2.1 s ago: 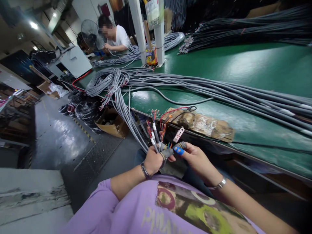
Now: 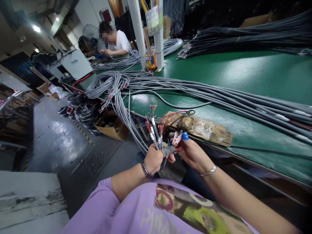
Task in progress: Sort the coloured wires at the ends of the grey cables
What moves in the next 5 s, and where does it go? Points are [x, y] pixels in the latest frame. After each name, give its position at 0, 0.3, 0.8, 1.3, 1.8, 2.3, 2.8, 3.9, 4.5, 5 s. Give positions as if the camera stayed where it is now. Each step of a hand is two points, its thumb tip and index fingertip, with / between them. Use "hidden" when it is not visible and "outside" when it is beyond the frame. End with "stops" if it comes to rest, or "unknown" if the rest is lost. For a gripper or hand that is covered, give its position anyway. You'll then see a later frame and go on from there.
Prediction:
left hand: [176, 144]/[173, 156] [176, 146]/[173, 158] [173, 145]/[172, 157] [174, 145]/[173, 158] [184, 163]/[176, 170] [175, 152]/[172, 160] [172, 157]/[169, 163] [169, 150]/[168, 160] [175, 147]/[170, 154] [177, 149]/[171, 155]

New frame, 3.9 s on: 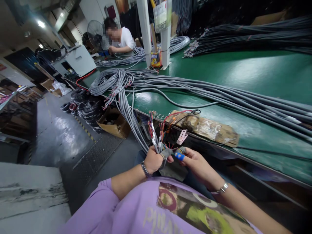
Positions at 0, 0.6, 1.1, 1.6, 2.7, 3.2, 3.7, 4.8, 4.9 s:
left hand: [174, 148]/[171, 158] [181, 146]/[174, 153] [182, 148]/[175, 153] [179, 146]/[175, 157] [178, 150]/[174, 161] [176, 147]/[173, 158] [182, 146]/[178, 156] [178, 142]/[176, 153] [177, 142]/[176, 153]
right hand: [175, 154]/[178, 158] [188, 134]/[181, 142] [190, 129]/[179, 137] [187, 132]/[179, 136] [179, 150]/[178, 151] [181, 149]/[182, 152] [189, 132]/[178, 140] [186, 133]/[184, 141] [187, 133]/[183, 141]

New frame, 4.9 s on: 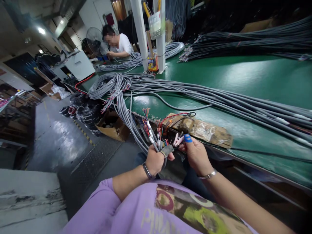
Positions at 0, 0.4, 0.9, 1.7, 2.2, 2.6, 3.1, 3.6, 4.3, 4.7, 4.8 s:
left hand: [173, 144]/[173, 155] [175, 146]/[174, 156] [173, 150]/[173, 162] [176, 151]/[173, 161] [174, 152]/[172, 162] [173, 154]/[171, 162] [176, 147]/[175, 155] [179, 148]/[176, 158] [175, 153]/[171, 161] [172, 146]/[169, 155] [173, 146]/[170, 153]
right hand: [183, 135]/[179, 143] [185, 132]/[176, 137] [181, 144]/[176, 146] [179, 154]/[178, 154] [177, 154]/[177, 155] [175, 151]/[175, 153] [182, 137]/[182, 146] [185, 132]/[176, 138] [185, 137]/[179, 143] [183, 137]/[178, 143] [184, 136]/[176, 142]

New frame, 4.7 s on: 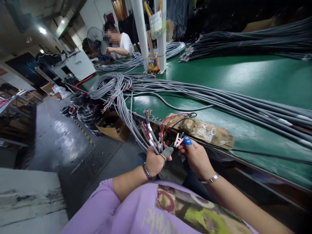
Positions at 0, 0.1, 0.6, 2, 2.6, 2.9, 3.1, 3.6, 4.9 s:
bunch of grey cables with coloured wire ends: [135, 131] [135, 131] [134, 131] [128, 139] [129, 139] [129, 138] [128, 135] [130, 136] [133, 134]
left hand: [172, 147]/[169, 156] [173, 147]/[170, 154] [176, 148]/[170, 153] [176, 181]/[172, 174] [167, 164]/[167, 164] [171, 173]/[170, 169] [168, 164]/[165, 167] [177, 173]/[170, 171] [175, 159]/[170, 163]
right hand: [184, 138]/[178, 144] [184, 137]/[177, 143] [183, 134]/[176, 137] [172, 169]/[172, 166] [165, 178]/[165, 176] [164, 181]/[165, 179] [165, 171]/[168, 171] [167, 165]/[172, 166] [173, 155]/[175, 160]

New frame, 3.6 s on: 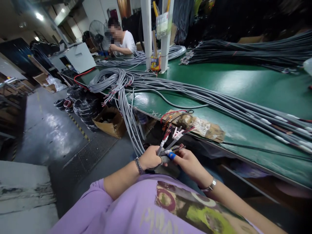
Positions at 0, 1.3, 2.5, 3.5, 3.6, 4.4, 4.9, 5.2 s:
left hand: [174, 162]/[168, 160] [173, 149]/[168, 154] [172, 148]/[166, 156] [171, 149]/[165, 154] [170, 148]/[165, 154] [168, 147]/[161, 153] [170, 149]/[164, 155] [168, 146]/[163, 154]
right hand: [166, 154]/[170, 156] [171, 146]/[173, 151] [175, 144]/[173, 144] [168, 148]/[169, 150] [168, 148]/[169, 150] [170, 147]/[171, 148] [170, 149]/[170, 152] [168, 150]/[169, 153]

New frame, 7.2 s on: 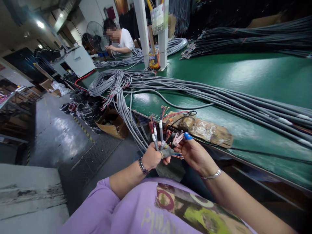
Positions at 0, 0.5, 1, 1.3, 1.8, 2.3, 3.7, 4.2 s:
right hand: [184, 132]/[177, 137] [184, 132]/[177, 138] [184, 132]/[177, 137] [184, 134]/[177, 138] [184, 133]/[178, 140] [185, 134]/[177, 140] [182, 141]/[177, 146] [185, 133]/[175, 142]

